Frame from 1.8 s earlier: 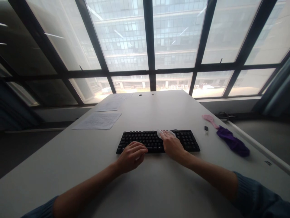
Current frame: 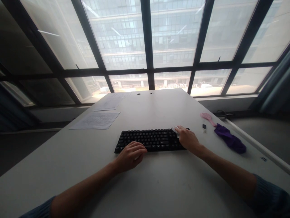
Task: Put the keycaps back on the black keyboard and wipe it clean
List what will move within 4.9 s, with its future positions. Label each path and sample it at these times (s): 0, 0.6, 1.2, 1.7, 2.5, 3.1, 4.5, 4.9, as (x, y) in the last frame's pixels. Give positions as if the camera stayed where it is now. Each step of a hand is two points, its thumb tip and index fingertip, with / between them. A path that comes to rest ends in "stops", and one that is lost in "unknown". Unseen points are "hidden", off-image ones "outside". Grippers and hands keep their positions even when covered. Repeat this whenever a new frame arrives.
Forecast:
white cleaning wipe: (178, 131) (159, 143) (161, 153) (239, 153) (257, 151) (200, 145) (163, 142) (155, 141)
left hand: (143, 154)/(147, 154) (143, 154)/(148, 153) (143, 154)/(148, 154) (145, 156)/(150, 157) (146, 155)/(150, 156) (149, 154)/(153, 153) (118, 162)/(117, 166) (102, 169)/(100, 172)
right hand: (181, 134)/(173, 127) (165, 148)/(154, 143) (170, 153)/(163, 157) (252, 162)/(243, 162) (255, 139)/(251, 142) (199, 134)/(197, 140) (164, 132)/(163, 138) (154, 132)/(155, 137)

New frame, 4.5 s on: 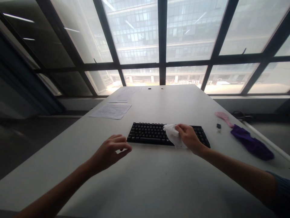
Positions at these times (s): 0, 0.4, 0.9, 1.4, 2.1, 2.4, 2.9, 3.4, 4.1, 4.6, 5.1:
white cleaning wipe: (174, 136) (166, 134) (164, 135) (167, 135) (172, 130) (175, 119) (163, 129) (176, 127) (165, 131) (190, 123) (177, 126)
left hand: (131, 148)/(130, 152) (117, 152)/(116, 155) (103, 151)/(111, 148) (96, 138)/(101, 130) (126, 133)/(131, 129) (149, 134)/(152, 128) (139, 128)/(141, 124) (138, 127)/(140, 124) (141, 127)/(143, 124) stops
right hand: (175, 126)/(174, 132) (166, 125)/(166, 131) (163, 126)/(163, 132) (166, 126)/(167, 132) (172, 124)/(172, 126) (179, 120)/(176, 117) (167, 135)/(156, 129) (184, 129)/(177, 124) (157, 139)/(156, 129) (192, 127)/(186, 123) (184, 133)/(176, 123)

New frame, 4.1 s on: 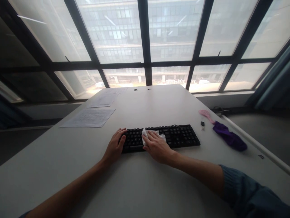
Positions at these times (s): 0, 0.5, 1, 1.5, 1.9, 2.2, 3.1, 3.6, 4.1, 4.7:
white cleaning wipe: (152, 136) (176, 124) (163, 130) (160, 143) (165, 136) (168, 135) (170, 129) (175, 140) (175, 140) (177, 141)
left hand: (125, 136)/(127, 131) (124, 135)/(127, 131) (124, 135)/(127, 131) (134, 145)/(139, 139) (155, 151)/(160, 149) (161, 148)/(168, 146) (160, 147)/(165, 146) stops
right hand: (143, 147)/(141, 136) (178, 128)/(173, 125) (171, 137)/(162, 127) (166, 146)/(160, 148) (163, 145)/(157, 146) (168, 141)/(164, 145) (177, 133)/(168, 131) (183, 140)/(174, 145) (183, 140)/(175, 146) (183, 142)/(178, 147)

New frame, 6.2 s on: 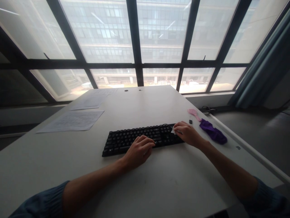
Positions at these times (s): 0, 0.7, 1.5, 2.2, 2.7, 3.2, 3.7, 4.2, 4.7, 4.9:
white cleaning wipe: (174, 130) (174, 128) (181, 133) (175, 135) (175, 129) (172, 127) (180, 123) (180, 125) (181, 129) (184, 137)
right hand: (175, 132)/(173, 134) (175, 130)/(174, 129) (182, 134)/(179, 134) (178, 140)/(175, 141) (177, 131)/(173, 129) (176, 128)/(172, 126) (182, 124)/(179, 123) (183, 126)/(179, 124) (184, 130)/(180, 130) (186, 137)/(184, 138)

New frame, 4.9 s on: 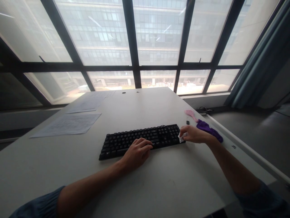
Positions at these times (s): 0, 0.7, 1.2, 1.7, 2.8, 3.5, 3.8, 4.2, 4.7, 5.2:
white cleaning wipe: (181, 137) (182, 135) (182, 132) (181, 135) (151, 143) (166, 128) (163, 128) (160, 129) (152, 133) (145, 134)
left hand: (149, 150)/(153, 149) (149, 150)/(153, 150) (149, 150)/(153, 150) (149, 150)/(153, 150) (150, 143)/(154, 137) (166, 129)/(169, 129) (163, 130)/(166, 132) (159, 130)/(164, 128) (150, 135)/(155, 133) (143, 139)/(148, 137)
right hand: (184, 138)/(181, 139) (186, 136)/(183, 139) (185, 134)/(182, 138) (185, 135)/(182, 139) (159, 144)/(157, 143) (176, 126)/(173, 127) (176, 126)/(174, 126) (175, 126)/(173, 127) (171, 132)/(167, 132) (171, 133)/(168, 133)

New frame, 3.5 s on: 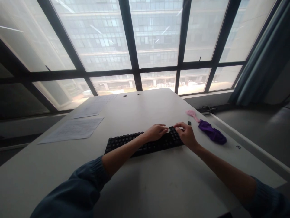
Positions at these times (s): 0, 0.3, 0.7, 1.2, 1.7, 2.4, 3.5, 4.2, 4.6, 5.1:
white cleaning wipe: (167, 130) (164, 130) (161, 131) (153, 135) (146, 137) (157, 141) (156, 143) (132, 141) (131, 144) (122, 143)
left hand: (167, 131)/(170, 131) (164, 132)/(167, 134) (159, 133)/(164, 130) (151, 138)/(156, 135) (144, 142)/(149, 140) (156, 143)/(160, 146) (152, 145)/(158, 148) (131, 145)/(136, 144) (130, 149)/(136, 149) (117, 146)/(125, 146)
right hand: (176, 128)/(174, 128) (177, 127)/(174, 128) (176, 128)/(173, 129) (172, 134)/(168, 134) (172, 135)/(168, 135) stops

